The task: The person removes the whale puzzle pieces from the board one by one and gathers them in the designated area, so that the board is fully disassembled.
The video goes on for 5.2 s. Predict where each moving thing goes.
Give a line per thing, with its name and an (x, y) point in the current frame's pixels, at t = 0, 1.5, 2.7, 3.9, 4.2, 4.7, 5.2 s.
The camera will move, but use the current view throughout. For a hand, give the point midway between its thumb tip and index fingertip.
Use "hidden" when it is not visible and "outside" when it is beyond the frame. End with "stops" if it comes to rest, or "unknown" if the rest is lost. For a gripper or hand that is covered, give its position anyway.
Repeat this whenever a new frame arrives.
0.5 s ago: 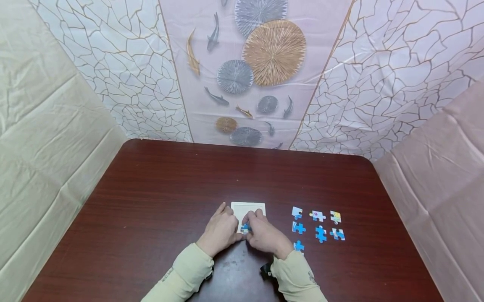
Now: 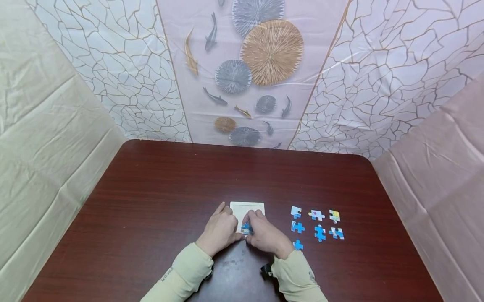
blue and white edge puzzle piece: (247, 227) (251, 221) (301, 224) (318, 249) stops
right hand: (251, 229) (252, 223) (304, 226) (326, 248) stops

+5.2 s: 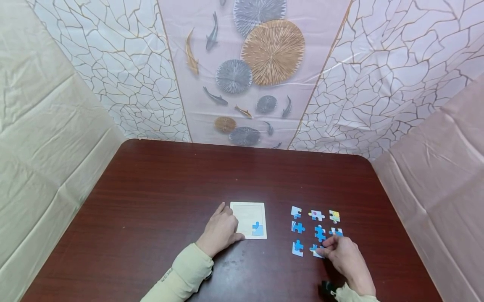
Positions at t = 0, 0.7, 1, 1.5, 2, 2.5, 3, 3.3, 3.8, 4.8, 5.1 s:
light blue corner puzzle piece: (257, 229) (257, 229) (257, 229) (257, 228) (257, 227) (258, 227) (257, 227) (254, 227) (295, 225) (344, 250) (344, 250)
right hand: (325, 249) (301, 228) (274, 223) (259, 222) (259, 225) (260, 225) (260, 225) (260, 226) (301, 222) (352, 246) (352, 246)

